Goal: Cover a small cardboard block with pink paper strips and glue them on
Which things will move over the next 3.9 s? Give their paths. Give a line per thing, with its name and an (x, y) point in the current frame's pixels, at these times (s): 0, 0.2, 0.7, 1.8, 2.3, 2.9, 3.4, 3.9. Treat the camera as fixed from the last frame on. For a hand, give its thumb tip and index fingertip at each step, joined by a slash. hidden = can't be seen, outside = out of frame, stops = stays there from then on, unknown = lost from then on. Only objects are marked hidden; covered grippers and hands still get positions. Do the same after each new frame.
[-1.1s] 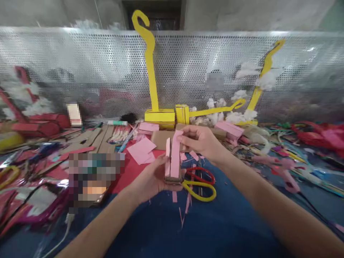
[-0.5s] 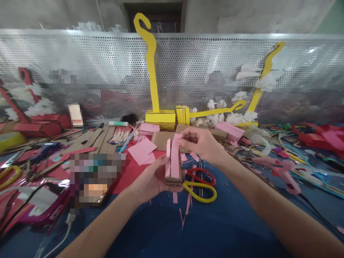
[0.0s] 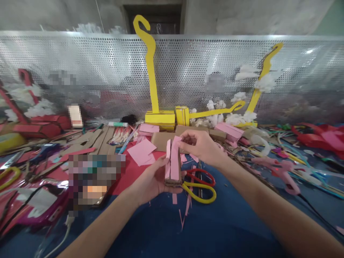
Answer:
cardboard block covered with pink paper strips: (174, 163) (174, 163) (174, 164) (180, 172) (181, 173) stops
left hand: (169, 159)/(178, 161) (169, 159)/(177, 160) (170, 160)/(178, 160) (178, 169)/(178, 159) (179, 169)/(179, 159) stops
right hand: (178, 144)/(179, 144) (178, 144)/(180, 145) (183, 136)/(182, 137) (201, 153)/(197, 147) (202, 154)/(196, 149) (202, 155)/(199, 153) (202, 155)/(200, 154) (202, 154)/(202, 155)

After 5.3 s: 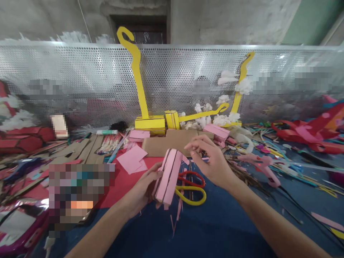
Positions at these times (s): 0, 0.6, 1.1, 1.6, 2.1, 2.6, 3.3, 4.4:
cardboard block covered with pink paper strips: (168, 177) (165, 176) (164, 175) (163, 172) (163, 172) (151, 161) (156, 164) (150, 161)
left hand: (164, 170)/(169, 165) (160, 168)/(170, 166) (160, 167)/(170, 167) (158, 167)/(168, 167) (158, 167)/(168, 167) (148, 161)/(157, 162) (159, 169)/(158, 157) (146, 155)/(157, 161)
right hand: (193, 151)/(187, 150) (193, 160)/(172, 153) (192, 165)/(171, 157) (183, 187)/(160, 188) (196, 155)/(184, 142) (192, 154)/(197, 165) (183, 170)/(193, 182) (195, 163)/(190, 165)

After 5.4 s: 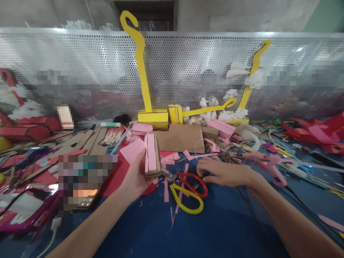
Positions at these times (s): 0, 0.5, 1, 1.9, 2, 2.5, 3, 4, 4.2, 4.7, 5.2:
cardboard block covered with pink paper strips: (153, 156) (154, 156) (162, 159) (161, 159) (161, 159) (163, 161) (161, 164) (161, 163) (161, 162) (162, 165) (160, 165)
metal craft knife: hidden (211, 137) (187, 167) (186, 164) (186, 164) (189, 162) (189, 165) (187, 163) stops
left hand: (148, 148)/(159, 155) (149, 150)/(163, 157) (158, 155)/(168, 156) (159, 155)/(164, 154) (159, 156)/(164, 154) (161, 158)/(165, 157) (165, 166)/(165, 152) (166, 166)/(164, 151) (165, 165)/(164, 150) (168, 168)/(166, 154) (163, 165)/(164, 153)
right hand: (203, 178)/(204, 178) (207, 143)/(205, 142) (189, 164)/(194, 169) (186, 164)/(191, 168) (186, 164)/(191, 168) (188, 162)/(193, 166) (185, 165)/(191, 170) (189, 160)/(192, 165) (188, 161)/(190, 167) (192, 157)/(186, 159) (189, 160)/(183, 160)

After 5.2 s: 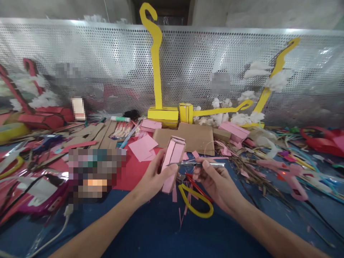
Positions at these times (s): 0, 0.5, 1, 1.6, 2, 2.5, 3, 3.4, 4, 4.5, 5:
left hand: (176, 164)/(175, 152) (179, 166)/(176, 152) (176, 164)/(177, 151) (179, 163)/(176, 150) (182, 165)/(176, 150) (178, 162)/(175, 151) (179, 165)/(175, 151) (179, 164)/(173, 150) (181, 165)/(171, 150) (182, 168)/(172, 149) (183, 169)/(172, 149)
right hand: (203, 162)/(196, 161) (207, 159)/(200, 156) (207, 163)/(200, 160) (206, 164)/(199, 161) (208, 161)/(201, 159) (211, 158)/(205, 156) (208, 161)/(199, 158) (208, 161)/(201, 156) (210, 159)/(202, 155) (208, 161)/(199, 156) (211, 158)/(203, 155)

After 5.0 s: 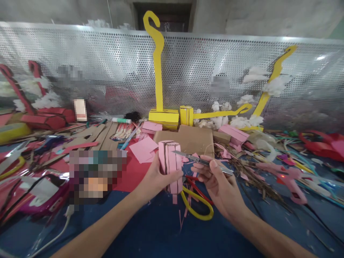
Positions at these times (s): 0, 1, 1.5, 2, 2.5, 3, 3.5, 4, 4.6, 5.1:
cardboard block covered with pink paper strips: (171, 166) (172, 169) (173, 176) (173, 178) (172, 174) (182, 167) (189, 174) (190, 179) (188, 174) (189, 170)
metal craft knife: (203, 162) (207, 160) (202, 165) (205, 162) (216, 157) (210, 160) (211, 157) (212, 159) (207, 161) (211, 163)
left hand: (183, 171)/(173, 151) (182, 171)/(173, 150) (180, 179)/(179, 158) (182, 181)/(181, 159) (179, 177)/(175, 154) (186, 185)/(183, 154) (187, 194)/(188, 158) (187, 196)/(192, 162) (188, 191)/(189, 160) (188, 185)/(187, 160)
right hand: (211, 160)/(203, 157) (214, 157)/(205, 156) (210, 162)/(201, 160) (212, 160)/(204, 158) (219, 153)/(210, 151) (199, 174)/(196, 156) (191, 193)/(198, 159) (193, 199)/(199, 164) (191, 190)/(194, 160) (198, 173)/(200, 155)

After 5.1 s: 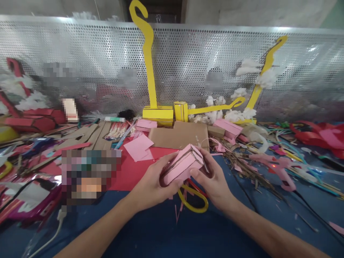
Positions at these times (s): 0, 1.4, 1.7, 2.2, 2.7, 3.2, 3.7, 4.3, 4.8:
left hand: (182, 180)/(181, 156) (183, 179)/(180, 155) (181, 181)/(180, 154) (179, 180)/(181, 155) (183, 178)/(181, 156) (181, 179)/(181, 157) (178, 181)/(181, 157) (175, 185)/(183, 156) (176, 183)/(183, 156)
right hand: (191, 169)/(193, 150) (187, 169)/(192, 150) (190, 167)/(194, 150) (191, 168)/(193, 150) (186, 173)/(191, 153) (187, 172)/(190, 153) (182, 182)/(187, 149) stops

